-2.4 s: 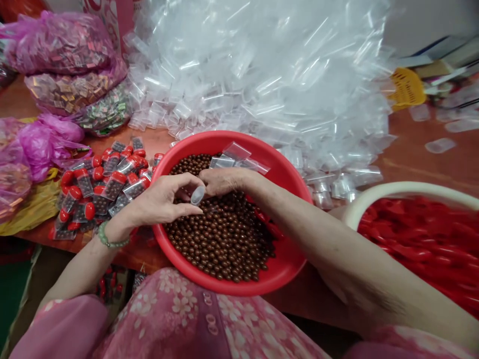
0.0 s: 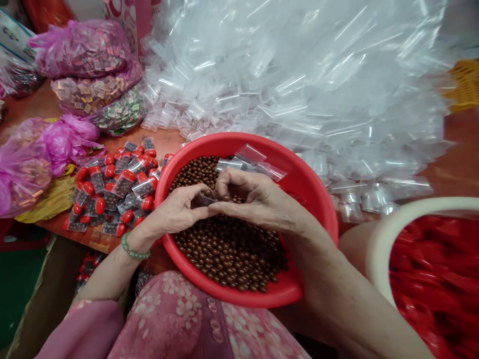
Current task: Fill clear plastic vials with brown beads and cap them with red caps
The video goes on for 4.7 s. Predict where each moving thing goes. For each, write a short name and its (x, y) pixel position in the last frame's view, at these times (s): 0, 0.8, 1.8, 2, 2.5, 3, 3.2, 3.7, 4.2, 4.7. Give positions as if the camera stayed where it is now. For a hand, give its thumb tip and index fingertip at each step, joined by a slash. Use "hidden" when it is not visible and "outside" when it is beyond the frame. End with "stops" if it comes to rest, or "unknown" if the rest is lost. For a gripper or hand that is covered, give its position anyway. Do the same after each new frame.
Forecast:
clear plastic vial: (204, 200) (206, 203) (217, 207) (216, 207) (221, 212) (205, 202) (207, 204) (208, 210) (212, 216) (211, 217)
red vial cap: hidden hidden (280, 214) (281, 216) (262, 236) (244, 229) (246, 225) (226, 218) (215, 209) (209, 213)
left hand: (225, 212)/(215, 207) (226, 219)/(218, 207) (226, 217)/(230, 211) (230, 215)/(228, 209) (247, 223)/(238, 206) (230, 205)/(221, 198) (237, 209)/(225, 203) (235, 213)/(231, 205) (235, 226)/(244, 217) (234, 227)/(237, 224)
right hand: (208, 206)/(226, 201) (208, 211)/(226, 200) (276, 216)/(275, 224) (281, 212)/(278, 222) (260, 215)/(250, 209) (240, 233)/(247, 214) (247, 228)/(264, 207) (237, 218)/(230, 208) (231, 210)/(224, 194) (229, 213)/(217, 202)

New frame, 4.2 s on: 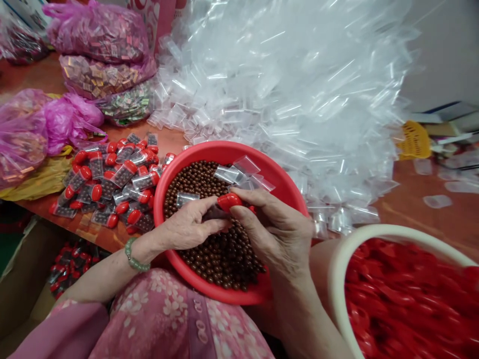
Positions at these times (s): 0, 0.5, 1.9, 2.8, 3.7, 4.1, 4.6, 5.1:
clear plastic vial: (216, 211) (214, 213) (212, 227) (130, 159) (111, 162) stops
red vial cap: (229, 201) (224, 205) (206, 211) hidden (123, 158) stops
clear plastic vial: (187, 200) (187, 200) (187, 200) (187, 201) (193, 208) (200, 204) (202, 210) (203, 204)
left hand: (232, 225)/(241, 218) (231, 226)/(233, 224) unknown
right hand: (232, 209)/(228, 193) (230, 212)/(220, 200) (201, 225)/(209, 192) (189, 208)/(187, 197) (196, 213)/(182, 202) (199, 220)/(191, 208) (206, 225)/(198, 225) (219, 229)/(213, 232)

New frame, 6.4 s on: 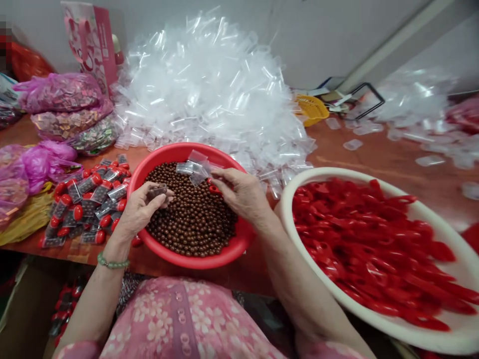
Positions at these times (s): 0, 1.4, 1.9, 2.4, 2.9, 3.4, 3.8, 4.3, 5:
clear plastic vial: (156, 192) (166, 206) (169, 208) (167, 210) (163, 208) (168, 209) (167, 206) (170, 206) (175, 206)
red vial cap: (215, 187) (164, 196) (170, 200) (170, 199) (163, 199) (170, 199) (167, 197) (169, 197) (175, 198)
left hand: (170, 196)/(167, 192) (179, 211)/(183, 205) (178, 212)/(180, 212) (171, 197)/(177, 214) (169, 193)/(172, 212) (168, 196)/(176, 214) (175, 200)/(186, 205) (181, 200)/(181, 209) (185, 203)/(183, 210)
right hand: (209, 182)/(203, 175) (169, 201)/(162, 197) (175, 203)/(170, 202) (176, 204)/(173, 203) (171, 213)/(164, 202) (171, 213)/(169, 189) (161, 221)/(163, 188) (165, 218)/(163, 190) (166, 221)/(165, 188)

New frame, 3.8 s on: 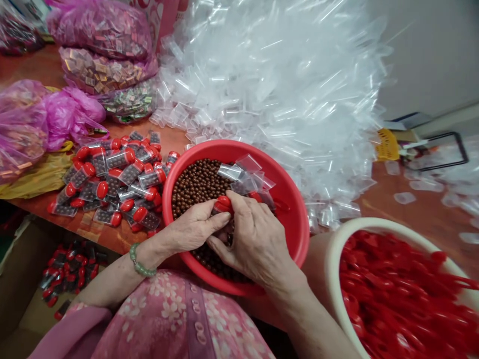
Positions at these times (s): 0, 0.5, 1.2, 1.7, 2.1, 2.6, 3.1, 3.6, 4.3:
clear plastic vial: (220, 215) (221, 215) (229, 217) (219, 211) (217, 217) (218, 217) (218, 212) (218, 221) (232, 225)
red vial cap: (223, 204) (222, 204) (231, 207) (231, 206) (230, 213) (226, 213) (221, 203) (223, 209) (251, 212)
left hand: (244, 216)/(243, 220) (240, 214)/(235, 223) (242, 217)/(235, 224) (236, 216)/(234, 222) (233, 222)/(227, 228) (230, 219)/(224, 225) (234, 211)/(225, 220) (227, 185)/(229, 225) (252, 213)/(247, 225)
right hand: (204, 229)/(223, 192) (209, 226)/(220, 194) (211, 230)/(226, 193) (224, 223)/(224, 198) (233, 214)/(230, 210) (223, 221)/(221, 205) (201, 225)/(220, 190) (207, 226)/(220, 190) unknown

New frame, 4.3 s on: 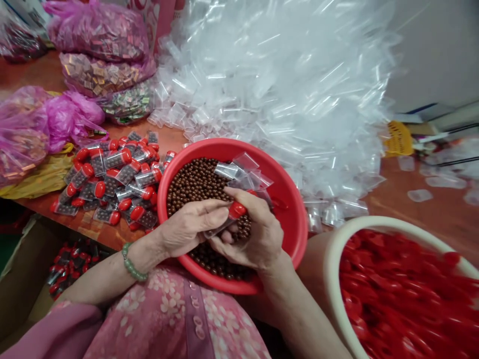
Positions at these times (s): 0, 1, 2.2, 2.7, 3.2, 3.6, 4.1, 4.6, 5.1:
clear plastic vial: (219, 223) (219, 232) (121, 130) hidden hidden hidden hidden hidden hidden
red vial cap: (237, 210) (226, 233) (128, 126) hidden hidden hidden hidden hidden hidden
clear plastic vial: (241, 183) (241, 183) (241, 183) (239, 187) (224, 210) (220, 210) (226, 208) (208, 190) (200, 192)
left hand: (235, 212)/(235, 223) (224, 237)/(226, 237) (204, 175)/(227, 139) unknown

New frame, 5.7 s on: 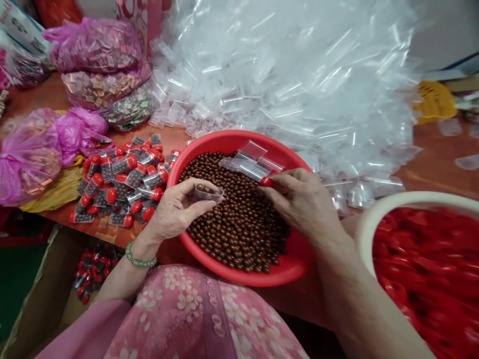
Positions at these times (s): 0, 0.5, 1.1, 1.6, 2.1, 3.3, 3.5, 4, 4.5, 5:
clear plastic vial: (207, 193) (217, 204) (219, 216) (205, 197) (205, 198) (211, 202) (214, 202) (215, 202) (217, 206) (216, 207)
red vial cap: (266, 182) (247, 191) (226, 188) (227, 194) (225, 199) (217, 193) (220, 194) (222, 194) (223, 198) (222, 199)
left hand: (220, 203)/(218, 193) (228, 217)/(229, 210) (230, 226)/(235, 225) (227, 205)/(218, 194) (227, 200)/(219, 194) (224, 208)/(216, 209) (226, 209)/(219, 210) (232, 208)/(225, 207) (236, 213)/(230, 214) (234, 214)/(226, 215)
right hand: (261, 186)/(262, 185) (245, 200)/(239, 186) (229, 192)/(223, 188) (230, 191)/(233, 193) (224, 208)/(215, 193) (223, 201)/(218, 202) (225, 203)/(221, 204) (228, 199)/(226, 199) (229, 204)/(228, 203) (228, 206)/(227, 207)

